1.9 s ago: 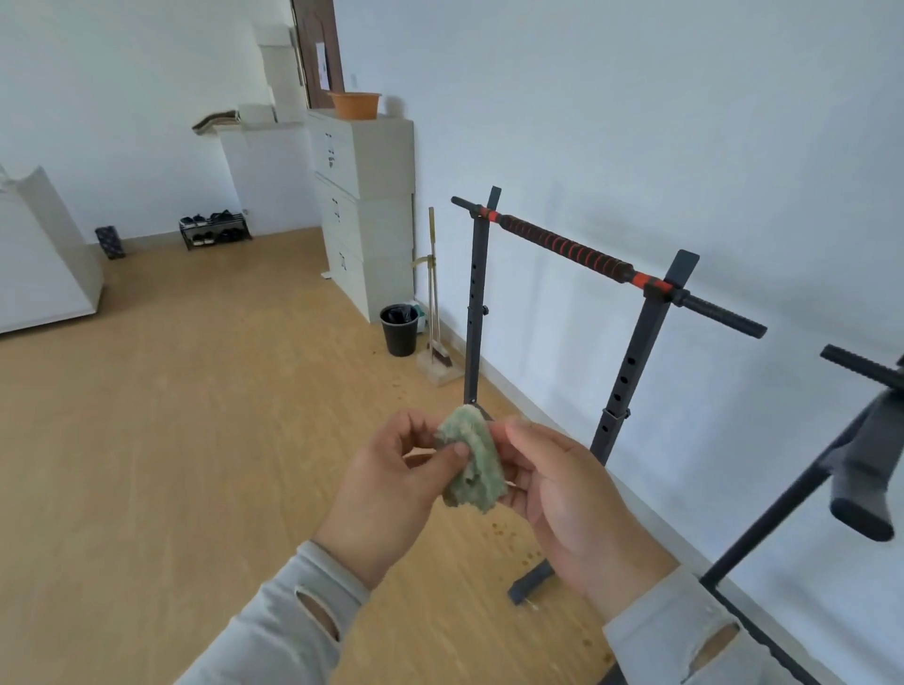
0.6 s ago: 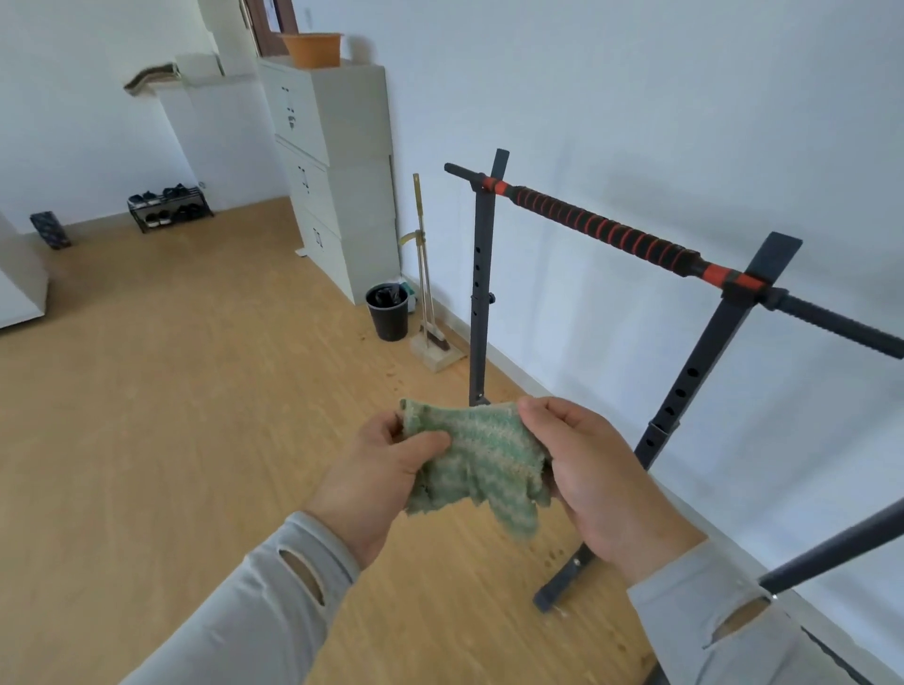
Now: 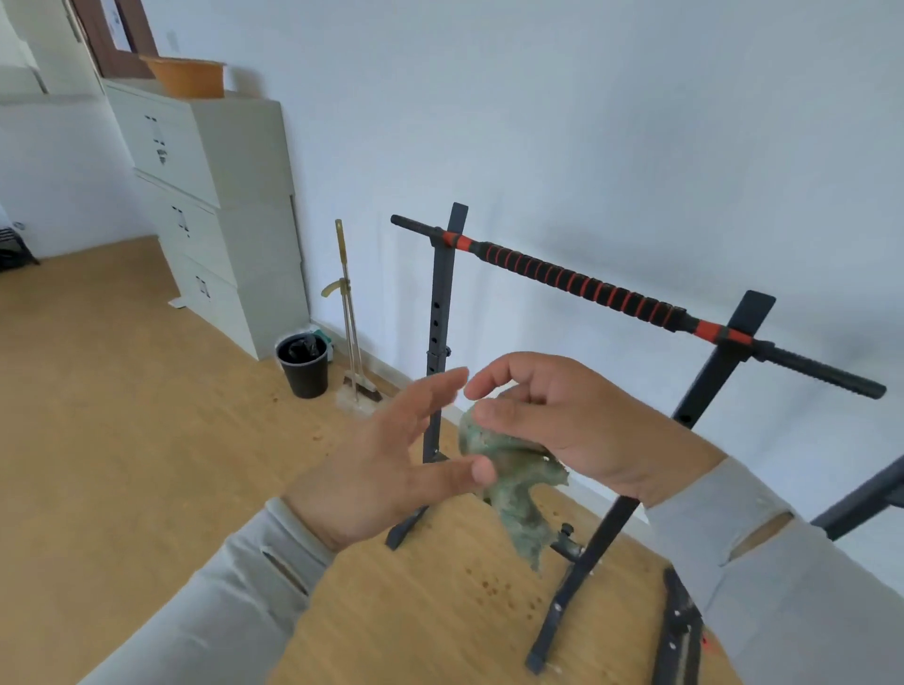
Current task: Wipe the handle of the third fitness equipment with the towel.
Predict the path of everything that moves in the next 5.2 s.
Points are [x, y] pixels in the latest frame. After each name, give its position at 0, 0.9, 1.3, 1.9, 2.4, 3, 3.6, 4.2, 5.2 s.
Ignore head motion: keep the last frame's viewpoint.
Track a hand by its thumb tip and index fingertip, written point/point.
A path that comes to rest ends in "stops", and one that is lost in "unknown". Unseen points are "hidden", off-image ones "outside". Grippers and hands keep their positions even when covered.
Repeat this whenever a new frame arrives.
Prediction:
green towel: [511, 480] [526, 383] [572, 358] [607, 357] [637, 305] [731, 332] [797, 357] [811, 362] [788, 352]
left hand: [499, 465]/[479, 385] [537, 303]/[518, 354] [586, 293]/[566, 326] [612, 293]/[605, 314] [631, 299]/[633, 304] [733, 305]/[743, 294] [761, 328]/[754, 341] [759, 333]/[755, 340] [765, 327]/[757, 340]
right hand: [470, 400]/[469, 403] [564, 335]/[529, 364] [576, 331]/[589, 313] [642, 339]/[653, 325] [630, 303]/[652, 298] [754, 329]/[741, 332] [779, 355]/[795, 360] [830, 360]/[816, 374] [797, 358]/[792, 349]

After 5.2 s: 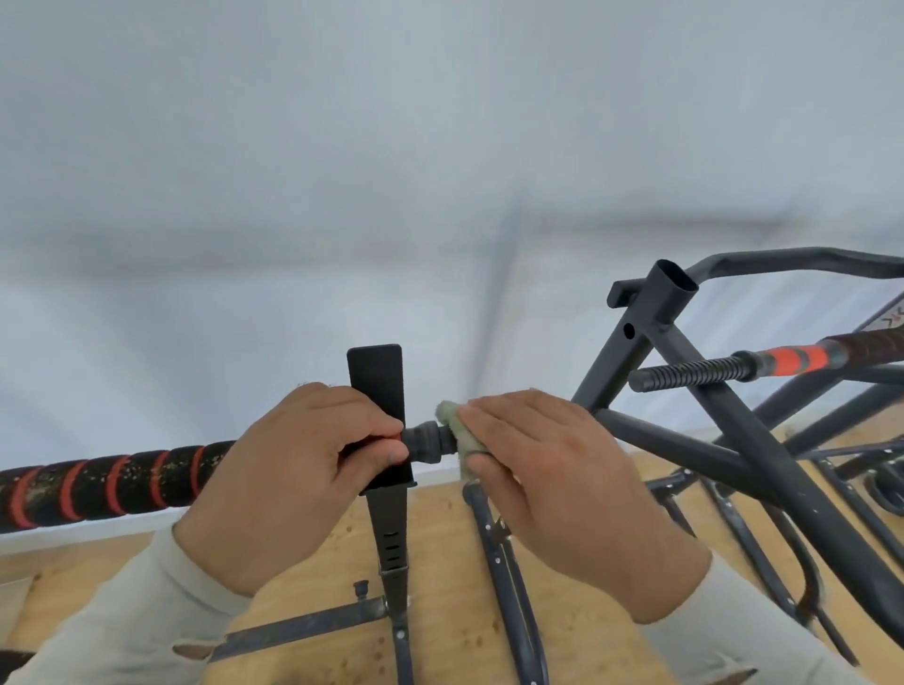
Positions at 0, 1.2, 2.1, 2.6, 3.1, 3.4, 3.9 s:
green towel: [458, 431] [489, 411] [473, 409] [622, 394] [481, 403] [527, 418] [500, 428]
left hand: [402, 442]/[406, 442] [422, 447]/[438, 441] stops
right hand: [475, 449]/[460, 413] [510, 420]/[502, 439] [482, 404]/[493, 433] [634, 369]/[647, 410] [484, 394]/[500, 430] [527, 391]/[557, 424] [485, 385]/[519, 422]

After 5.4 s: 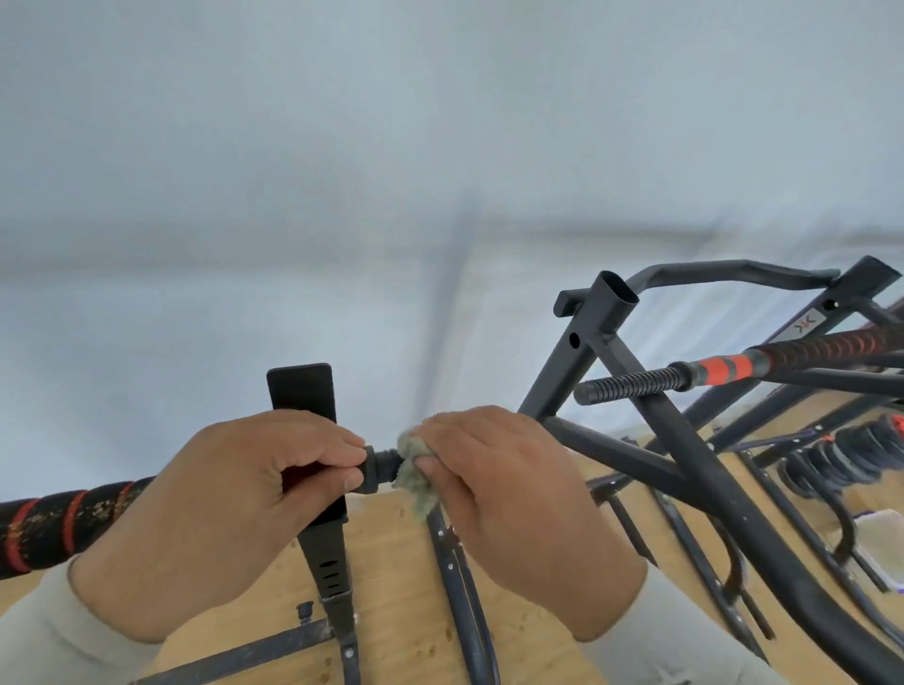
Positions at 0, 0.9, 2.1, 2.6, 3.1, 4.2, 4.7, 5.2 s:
green towel: [415, 472] [380, 447] [186, 575] outside outside outside outside outside
left hand: [355, 485]/[372, 480] [348, 472]/[366, 465] outside outside outside outside outside outside
right hand: [430, 459]/[412, 454] [412, 474]/[412, 488] [240, 502]/[191, 469] outside outside outside outside outside

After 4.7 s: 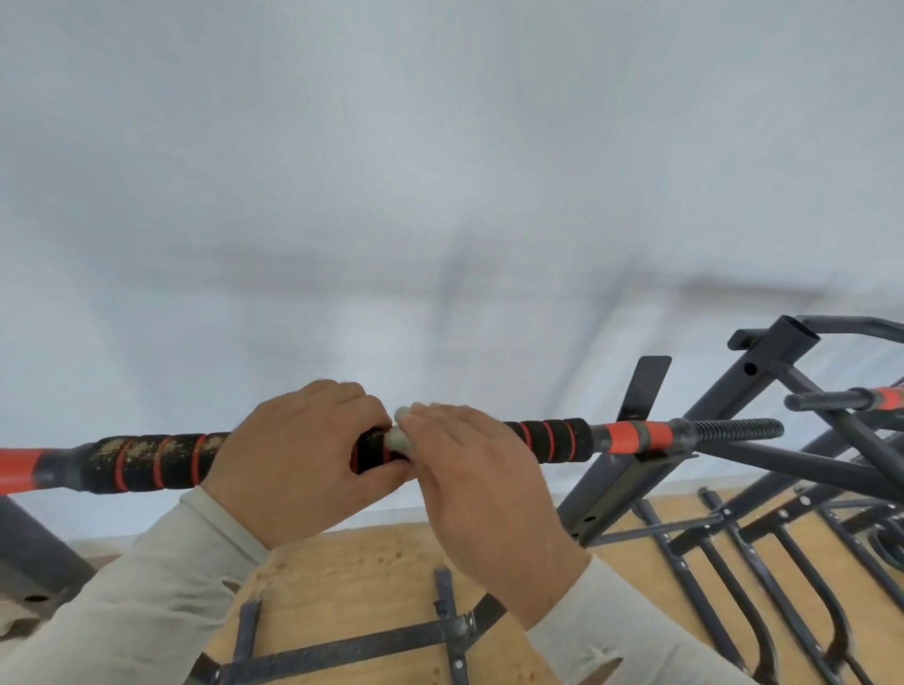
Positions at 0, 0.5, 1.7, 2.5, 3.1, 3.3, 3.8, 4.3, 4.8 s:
green towel: [398, 434] [374, 439] [404, 435] [407, 429] [432, 421] [530, 429] [476, 434] [456, 413] [408, 429]
left hand: [412, 463]/[377, 450] [397, 463]/[366, 452] [408, 461]/[375, 446] [402, 458]/[368, 448] [404, 464]/[374, 451] [404, 463]/[374, 448] [320, 458]/[308, 399] [299, 469]/[262, 449] [275, 471]/[260, 450]
right hand: [425, 451]/[401, 430] [409, 452]/[384, 447] [429, 447]/[413, 442] [424, 455]/[404, 431] [432, 466]/[414, 438] [544, 439]/[530, 427] [455, 451]/[470, 388] [460, 432]/[454, 425] [433, 451]/[404, 427]

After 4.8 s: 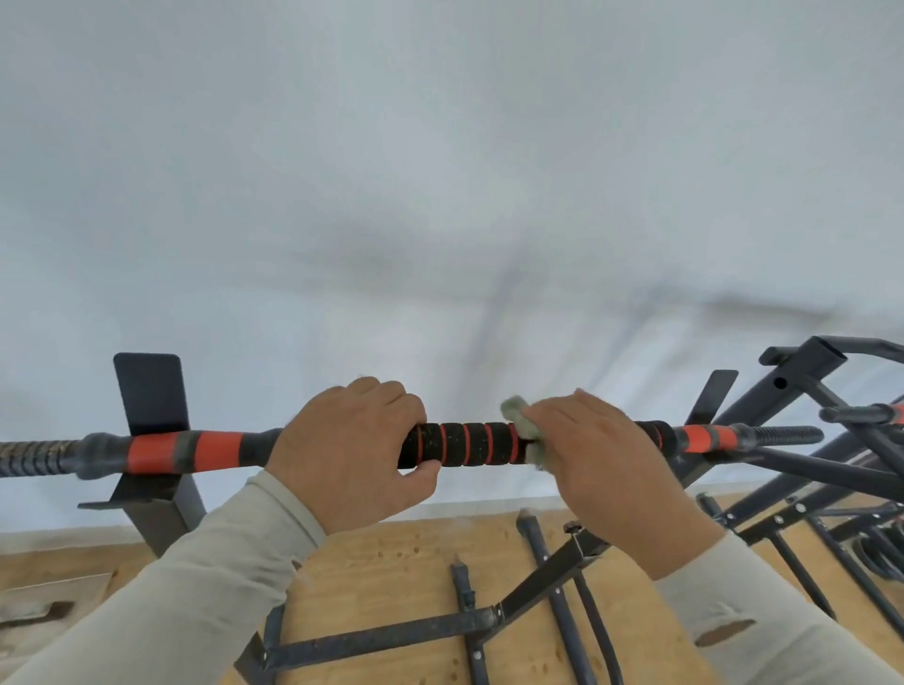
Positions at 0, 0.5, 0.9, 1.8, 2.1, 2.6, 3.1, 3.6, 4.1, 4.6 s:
green towel: [523, 427] [471, 425] [449, 425] [387, 424] [381, 440] [344, 435] [404, 430] [243, 441] [293, 408] [310, 424]
left hand: [433, 459]/[410, 441] [437, 461]/[425, 398] [417, 458]/[423, 402] [341, 463]/[316, 441] [342, 466]/[318, 439] [337, 464]/[304, 443] [275, 456]/[279, 423] [261, 452]/[270, 399] [275, 452]/[268, 409] [275, 455]/[280, 445]
right hand: [547, 447]/[519, 425] [511, 456]/[475, 422] [418, 456]/[390, 457] [419, 443]/[395, 458] [418, 468]/[392, 438] [381, 478]/[347, 434] [415, 464]/[410, 423] [275, 457]/[246, 443] [295, 457]/[275, 448] [345, 447]/[321, 459]

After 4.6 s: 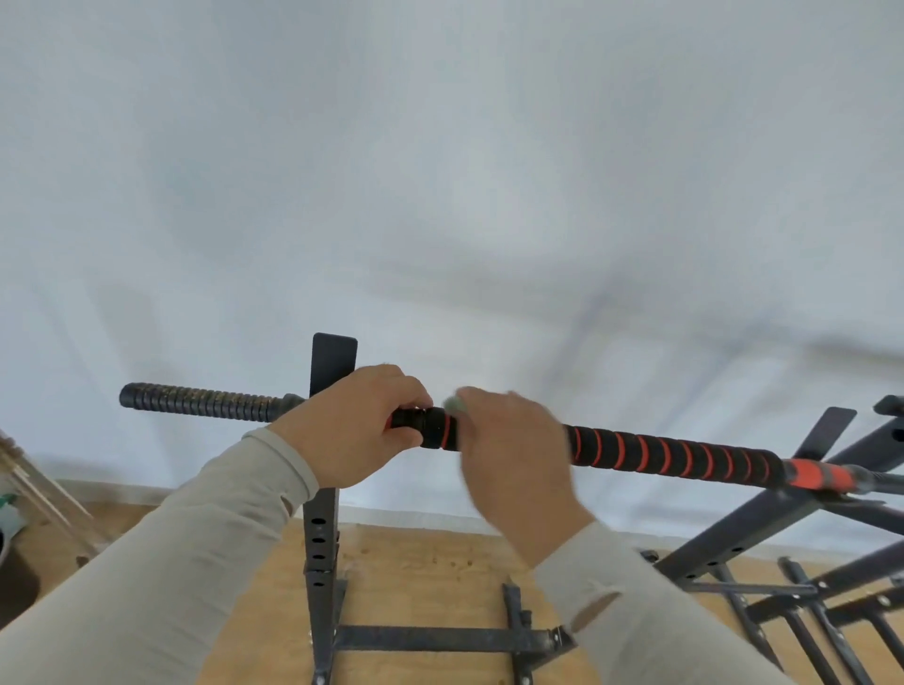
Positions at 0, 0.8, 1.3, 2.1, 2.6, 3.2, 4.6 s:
green towel: [455, 405] [450, 418] [456, 402] [444, 405] [478, 397] [513, 471] [218, 392]
left hand: [421, 429]/[425, 421] [423, 428]/[437, 418] [415, 429]/[427, 429] [421, 431]/[429, 431] [421, 432]/[435, 426] [362, 541]/[366, 484] [144, 404]/[157, 373]
right hand: [479, 429]/[465, 435] [471, 453]/[449, 422] [451, 442]/[434, 428] [468, 434]/[449, 424] [479, 448]/[460, 429] [541, 440]/[507, 445] [205, 405]/[231, 410]

